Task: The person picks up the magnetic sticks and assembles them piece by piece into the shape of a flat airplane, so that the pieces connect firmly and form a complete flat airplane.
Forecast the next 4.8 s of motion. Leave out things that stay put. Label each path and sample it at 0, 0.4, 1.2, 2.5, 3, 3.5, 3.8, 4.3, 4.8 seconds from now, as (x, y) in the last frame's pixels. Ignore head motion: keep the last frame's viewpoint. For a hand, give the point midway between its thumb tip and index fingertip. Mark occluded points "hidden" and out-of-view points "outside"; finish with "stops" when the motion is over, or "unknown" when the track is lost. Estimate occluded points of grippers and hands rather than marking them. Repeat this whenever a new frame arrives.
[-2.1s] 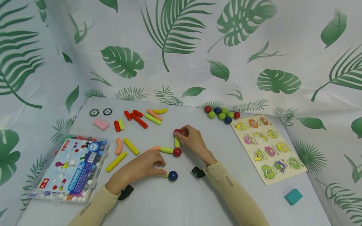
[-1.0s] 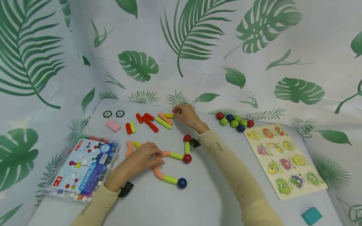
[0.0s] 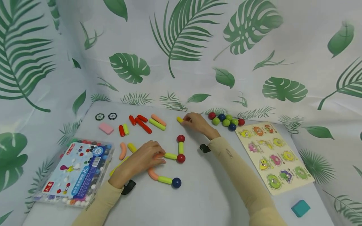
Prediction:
curved yellow magnetic stick: (180, 120) (195, 127) (192, 133) (192, 136) stops
green magnetic ball: (215, 121) (215, 121) (215, 121) (215, 121) (216, 121) (216, 121) (216, 123) (209, 138) (203, 142)
left hand: (171, 159) (175, 157) (175, 156) (176, 157) (175, 157) (175, 157) (175, 157) (177, 157) (179, 151)
right hand: (189, 122) (203, 128) (200, 134) (202, 136) (222, 118) (221, 121) (220, 124) (214, 138) (209, 142)

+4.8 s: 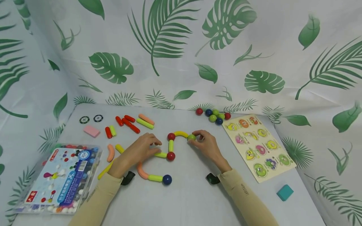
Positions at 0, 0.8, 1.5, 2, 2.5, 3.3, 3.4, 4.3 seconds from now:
long lime-green magnetic stick: (145, 123) (145, 123) (145, 123) (145, 123) (145, 123) (147, 126) (147, 125) (155, 131)
left hand: (167, 148) (183, 132) (184, 132) (184, 133) (165, 124) (157, 127) (157, 126) (159, 130)

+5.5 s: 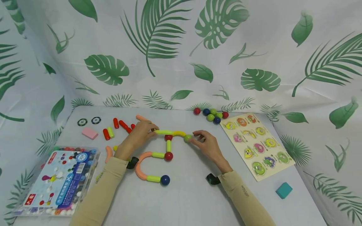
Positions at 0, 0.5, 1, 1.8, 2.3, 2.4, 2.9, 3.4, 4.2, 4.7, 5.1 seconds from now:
long lime-green magnetic stick: (163, 132) (190, 153) (193, 161) (191, 160) (191, 151) (191, 151) (187, 149) stops
blue magnetic ball: (217, 121) (217, 121) (217, 121) (217, 121) (217, 121) (217, 121) (217, 121) (217, 121) (217, 120) (216, 124) (212, 136)
left hand: (164, 133) (189, 151) (189, 155) (168, 157) (168, 158) (168, 157) (166, 155) (166, 155) (165, 155) (165, 154) (178, 148)
right hand: (197, 137) (206, 136) (208, 139) (194, 160) (197, 148) (197, 147) (193, 144) (193, 143) (222, 119) (221, 124) (218, 135)

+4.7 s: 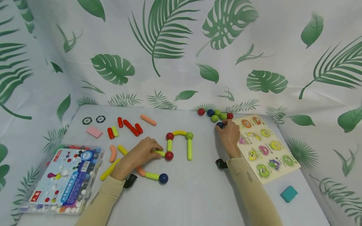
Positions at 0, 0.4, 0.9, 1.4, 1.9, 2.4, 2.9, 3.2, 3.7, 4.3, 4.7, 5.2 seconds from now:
blue magnetic ball: (220, 125) (216, 137) (211, 149) (197, 163) (192, 164) (191, 162) stops
left hand: (169, 154) (182, 148) (197, 151) (196, 150) (196, 149) (195, 149) (173, 150) (160, 144) (126, 144) (114, 140) (116, 132) (124, 133)
right hand: (226, 125) (222, 136) (216, 148) (203, 162) (197, 164) (197, 162) stops

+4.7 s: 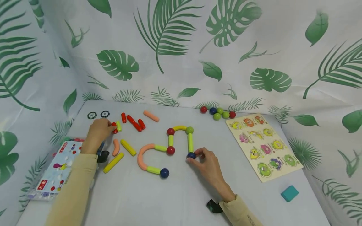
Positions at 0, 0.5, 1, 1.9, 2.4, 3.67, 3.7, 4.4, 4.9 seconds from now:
magnetic stick and ball assembly: (171, 151) (171, 151) (171, 151) (171, 150) (171, 151) (171, 143) (172, 143) (172, 139) (173, 140)
curved yellow magnetic stick: (180, 127) (180, 127) (180, 127) (180, 127) (179, 126) (180, 121) (180, 120) (180, 116) (180, 117)
green magnetic ball: (189, 130) (189, 130) (189, 130) (189, 130) (189, 128) (189, 122) (189, 121) (189, 118) (189, 118)
long lime-green magnetic stick: (191, 143) (191, 143) (191, 143) (191, 143) (191, 140) (191, 133) (191, 133) (190, 129) (190, 129)
blue magnetic ball: (191, 156) (192, 156) (193, 156) (194, 155) (193, 153) (192, 146) (192, 145) (192, 141) (193, 141)
short red magnetic stick: (114, 127) (119, 124) (180, 153) (183, 155) (182, 152) (181, 145) (182, 144) (182, 140) (182, 140)
left hand: (119, 128) (127, 128) (186, 155) (186, 155) (184, 154) (164, 140) (164, 140) (165, 159) (167, 159)
right hand: (197, 156) (198, 156) (199, 156) (199, 156) (198, 154) (198, 146) (198, 145) (198, 141) (198, 141)

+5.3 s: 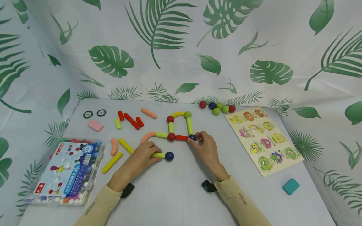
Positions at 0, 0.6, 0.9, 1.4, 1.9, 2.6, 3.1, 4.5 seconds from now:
short lime-green magnetic stick: (118, 124) (118, 124) (118, 124) (118, 124) (118, 123) (119, 121) (141, 142) (168, 169)
left hand: (168, 157) (157, 150) (133, 141) (123, 140) (124, 128) (125, 126) (148, 146) (175, 168)
right hand: (198, 138) (198, 138) (198, 138) (198, 138) (198, 139) (199, 139) (199, 138) (178, 153)

